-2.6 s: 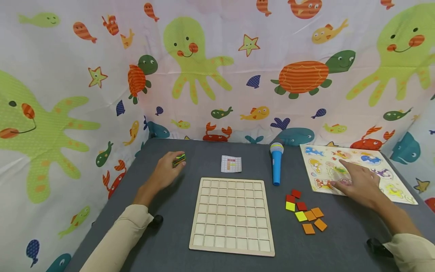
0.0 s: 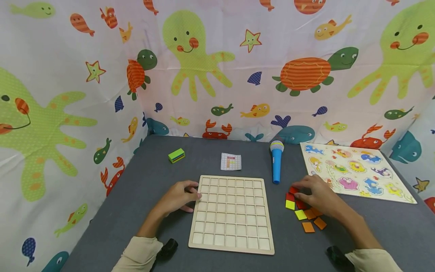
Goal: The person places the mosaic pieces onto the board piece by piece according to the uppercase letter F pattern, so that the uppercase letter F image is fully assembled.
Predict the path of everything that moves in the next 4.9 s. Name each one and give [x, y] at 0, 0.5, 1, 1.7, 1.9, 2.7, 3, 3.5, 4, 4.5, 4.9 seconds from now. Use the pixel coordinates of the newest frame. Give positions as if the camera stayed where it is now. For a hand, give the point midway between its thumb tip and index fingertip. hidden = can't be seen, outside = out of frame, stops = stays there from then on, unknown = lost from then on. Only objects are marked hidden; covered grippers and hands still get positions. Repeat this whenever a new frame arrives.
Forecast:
red square mosaic tile: [293, 190] [278, 188] [262, 184] [243, 186] [240, 187] [226, 189] [224, 188] stops
right hand: [293, 190] [279, 187] [264, 184] [245, 186] [241, 187] [227, 188] [225, 188] [223, 187] [224, 188] [229, 187] [240, 186]

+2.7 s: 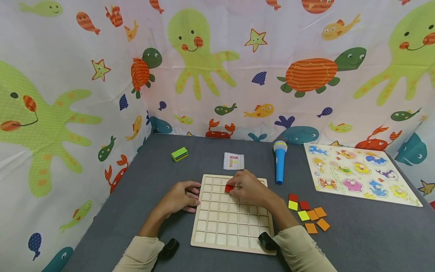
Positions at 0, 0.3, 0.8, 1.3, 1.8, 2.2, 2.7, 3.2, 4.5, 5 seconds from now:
right hand: [230, 188] [228, 187] [226, 187] [226, 187] [232, 186] [243, 186] [261, 187] [277, 185] [292, 190] [293, 192]

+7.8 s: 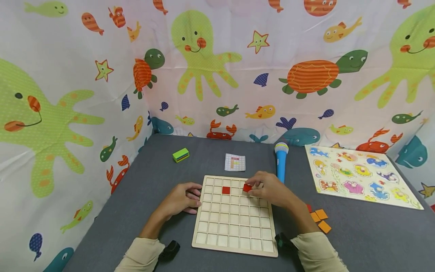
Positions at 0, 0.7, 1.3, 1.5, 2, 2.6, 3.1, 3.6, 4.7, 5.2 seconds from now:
red square mosaic tile: [247, 187] [237, 189] stops
right hand: [248, 188] [238, 189] [236, 189] [236, 189] [239, 189] [251, 188] [267, 191] [283, 196] [299, 200] [300, 200]

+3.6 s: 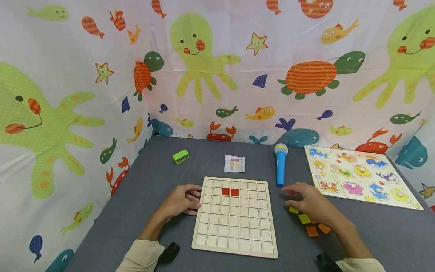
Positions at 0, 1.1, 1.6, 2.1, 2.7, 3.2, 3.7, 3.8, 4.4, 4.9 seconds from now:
red square mosaic tile: hidden [305, 207] [305, 205] [304, 203] [304, 202] [298, 201] [287, 197] [284, 197] [267, 193] [258, 191]
right hand: [283, 196] [299, 201] [300, 200] [302, 201] [302, 202] [295, 200] [285, 198] [282, 197] [267, 192] [257, 191]

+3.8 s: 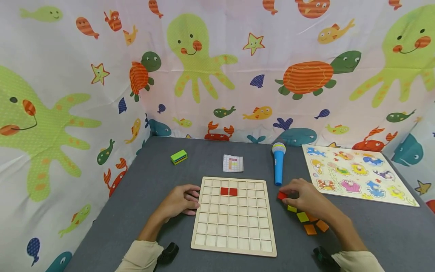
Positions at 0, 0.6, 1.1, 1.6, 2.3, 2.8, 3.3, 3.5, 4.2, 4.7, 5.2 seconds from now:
red square mosaic tile: [282, 196] [266, 193] [256, 191] [248, 191] [243, 191] stops
right hand: [281, 196] [265, 192] [256, 191] [248, 190] [243, 190] [243, 190] [247, 189] [252, 189] [278, 191] [299, 197] [311, 204]

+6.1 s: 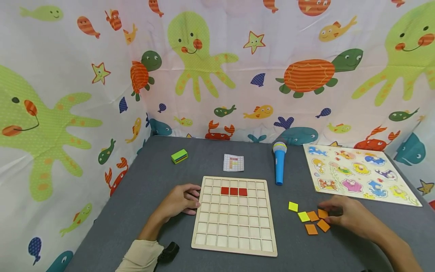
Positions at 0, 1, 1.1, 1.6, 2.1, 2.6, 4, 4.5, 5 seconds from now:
orange square mosaic tile: [323, 214] [312, 207] [310, 206] [292, 202] [271, 200] [255, 199] [227, 197] [225, 198] [224, 199]
right hand: [321, 211] [309, 207] [306, 206] [289, 202] [270, 199] [254, 198] [227, 197] stops

